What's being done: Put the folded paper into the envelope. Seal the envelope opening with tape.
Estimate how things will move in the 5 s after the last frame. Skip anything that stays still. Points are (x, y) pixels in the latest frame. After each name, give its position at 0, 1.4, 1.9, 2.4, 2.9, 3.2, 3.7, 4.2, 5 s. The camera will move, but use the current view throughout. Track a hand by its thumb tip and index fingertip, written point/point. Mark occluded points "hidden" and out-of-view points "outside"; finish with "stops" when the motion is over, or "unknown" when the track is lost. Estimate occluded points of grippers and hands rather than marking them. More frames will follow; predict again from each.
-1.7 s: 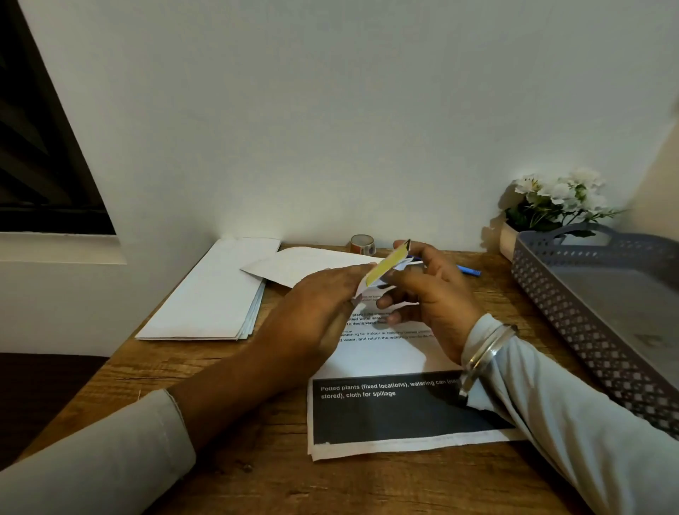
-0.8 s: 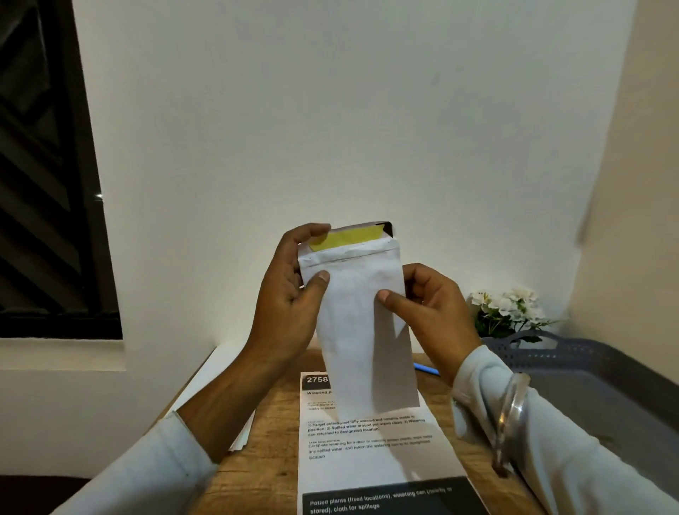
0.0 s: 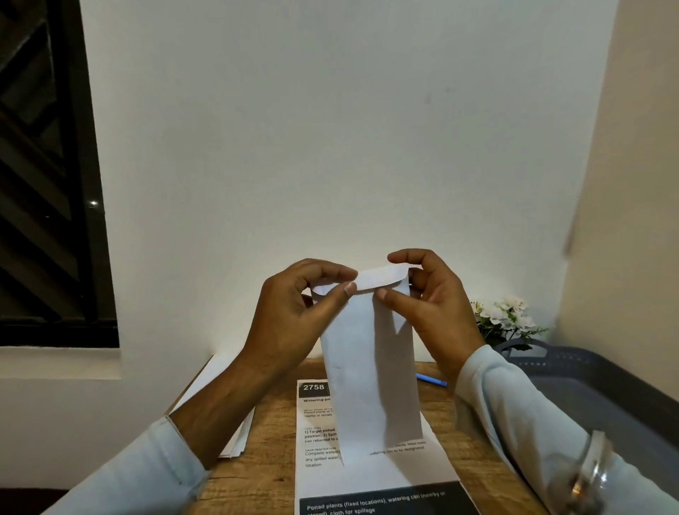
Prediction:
white envelope: (371, 361) (360, 330) (360, 351) (374, 343) (393, 449) (404, 484) (404, 500) stops
left hand: (344, 285)/(350, 273) (342, 258)/(348, 247) (333, 271)/(336, 252) (326, 258)/(329, 250) (306, 374)/(307, 369) (320, 413)/(319, 410) (323, 428)/(323, 426) (337, 414)/(344, 409) (313, 448)/(322, 438)
right hand: (382, 293)/(389, 264) (402, 284)/(400, 274) (396, 285)/(398, 264) (390, 274)/(387, 268) (378, 386)/(375, 368) (376, 422)/(376, 403) (343, 423)/(333, 420) (357, 414)/(340, 408) (354, 417)/(344, 414)

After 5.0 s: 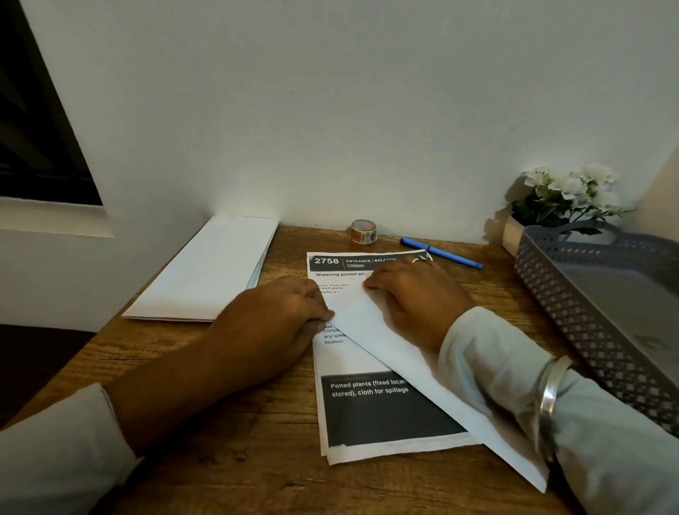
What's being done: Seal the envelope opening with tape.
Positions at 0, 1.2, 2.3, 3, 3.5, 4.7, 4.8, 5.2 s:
white envelope: (424, 377) (415, 374) (430, 374) (425, 371) (415, 364) (422, 364) stops
small tape roll: (364, 231) (364, 231) (364, 231) (364, 231) (366, 232) (359, 243) (350, 238) (350, 236)
left hand: (327, 320)/(337, 310) (331, 326)/(342, 300) (354, 305)/(367, 284) (341, 295)/(343, 290) (357, 237)/(359, 225) (351, 246)/(360, 236) (344, 239)/(351, 228) (346, 241)/(347, 228)
right hand: (375, 292)/(361, 288) (357, 304)/(337, 295) (383, 281)/(361, 277) (384, 287)/(365, 283) (386, 281)/(364, 275) (389, 261)/(390, 266) stops

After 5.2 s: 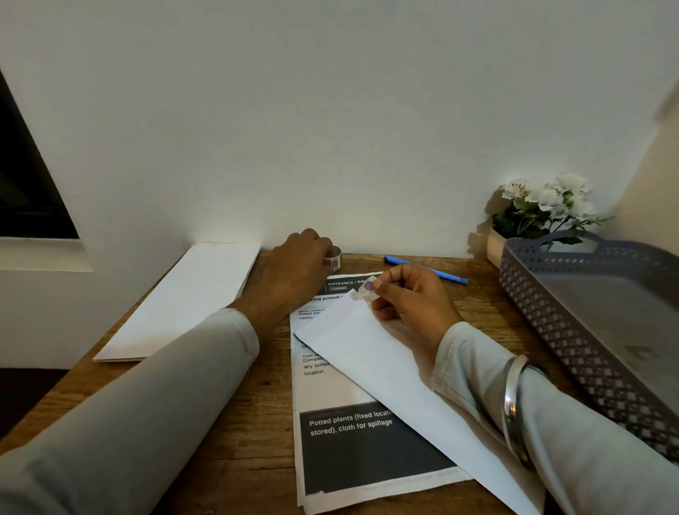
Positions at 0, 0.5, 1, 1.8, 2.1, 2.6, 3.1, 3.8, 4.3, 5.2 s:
piece of patterned tape: (367, 288) (363, 286) (362, 296) (367, 301) (366, 302) (364, 298) (363, 301) hidden hidden (362, 305)
left hand: (328, 263)/(330, 250) (368, 299)/(364, 263) (357, 292)/(370, 267) (356, 295)/(360, 272) (357, 292)/(359, 273) (360, 298)/(364, 283) (359, 293)/(366, 290) (351, 294)/(357, 286) (347, 293)/(356, 285) (346, 291)/(356, 284)
right hand: (374, 283)/(375, 288) (368, 282)/(370, 287) (365, 296)/(372, 273) (369, 299)/(379, 289) (368, 299)/(379, 291) (364, 301)/(376, 287) (363, 300)/(374, 287) (361, 309)/(344, 293) (368, 308)/(346, 291) (372, 306)/(352, 298)

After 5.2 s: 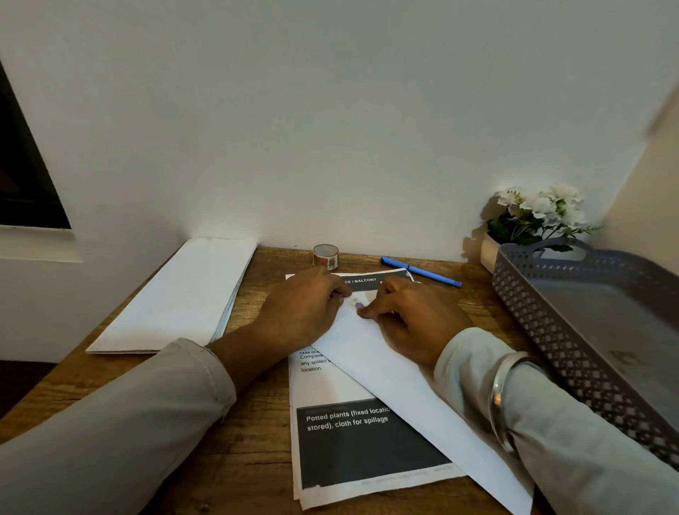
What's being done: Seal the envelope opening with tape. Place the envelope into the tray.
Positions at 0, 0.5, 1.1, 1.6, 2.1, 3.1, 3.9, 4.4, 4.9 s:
white envelope: (408, 388) (405, 387) (404, 389) (407, 389) (406, 390) (396, 330) (519, 283) (660, 340) (602, 364)
piece of patterned tape: (359, 305) (358, 304) hidden hidden hidden (354, 232) (489, 183) (631, 245) (567, 299)
left hand: (343, 290)/(353, 283) (343, 291)/(353, 284) (344, 291)/(352, 284) (343, 290)/(352, 283) (342, 290)/(352, 284) (330, 236)/(329, 247) (372, 290)/(374, 281) (397, 342)/(397, 319) (401, 345)/(399, 314)
right hand: (369, 306)/(349, 297) (366, 309)/(350, 297) (364, 308)/(343, 286) (365, 311)/(344, 292) (364, 307)/(346, 289) (410, 295)/(418, 270) (564, 246)/(548, 237) outside (606, 375)/(597, 350)

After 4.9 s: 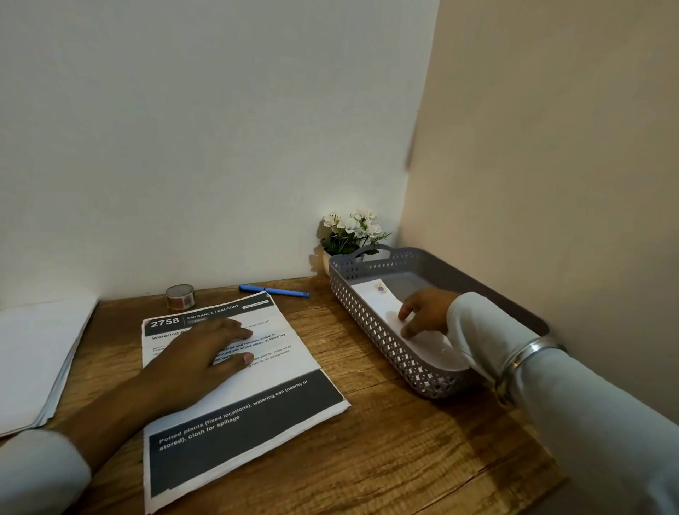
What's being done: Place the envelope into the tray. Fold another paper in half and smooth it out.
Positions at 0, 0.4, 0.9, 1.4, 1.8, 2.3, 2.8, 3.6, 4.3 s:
printed sheet with black bands: (233, 380) (233, 380) (233, 380) (233, 380) (226, 373) (222, 385) (207, 396) (213, 392) (215, 387)
left hand: (252, 355)/(254, 332) (252, 353)/(257, 327) (202, 314)/(204, 304) (182, 308)/(182, 297) (194, 314)/(176, 288) (199, 313)/(180, 289) (206, 319)/(192, 284) (205, 357)/(187, 323) (184, 354)/(156, 322)
right hand: (402, 333)/(399, 318) (372, 293)/(374, 275) (218, 313)/(221, 307) (216, 330)/(215, 323) (213, 333)/(214, 324) (214, 348)/(223, 317) (210, 357)/(219, 323) (228, 337)/(241, 306) (249, 324)/(263, 320)

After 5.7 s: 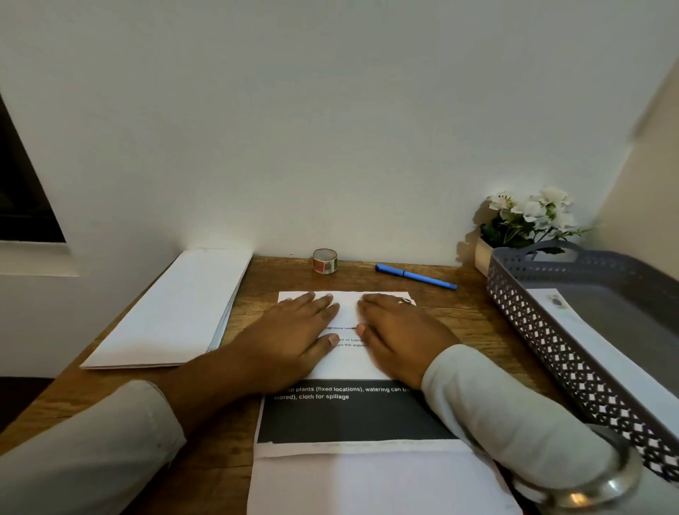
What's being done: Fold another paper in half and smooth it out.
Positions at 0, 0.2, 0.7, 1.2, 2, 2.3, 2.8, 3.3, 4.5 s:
printed sheet with black bands: (348, 370) (349, 370) (349, 371) (349, 370) (361, 371) (360, 331) (345, 354) (353, 349) (340, 330)
left hand: (340, 336)/(340, 299) (339, 339)/(320, 295) (337, 333)/(329, 291) (325, 330)/(314, 289) (337, 334)/(326, 269) (315, 293)/(324, 280) (338, 332)/(337, 296) (331, 337)/(319, 299) (341, 340)/(339, 297)
right hand: (357, 324)/(358, 303) (374, 316)/(379, 298) (381, 315)/(386, 295) (359, 324)/(360, 295) (378, 312)/(393, 296) (396, 293)/(395, 288) (357, 324)/(352, 313) (373, 322)/(383, 288) (340, 340)/(336, 304)

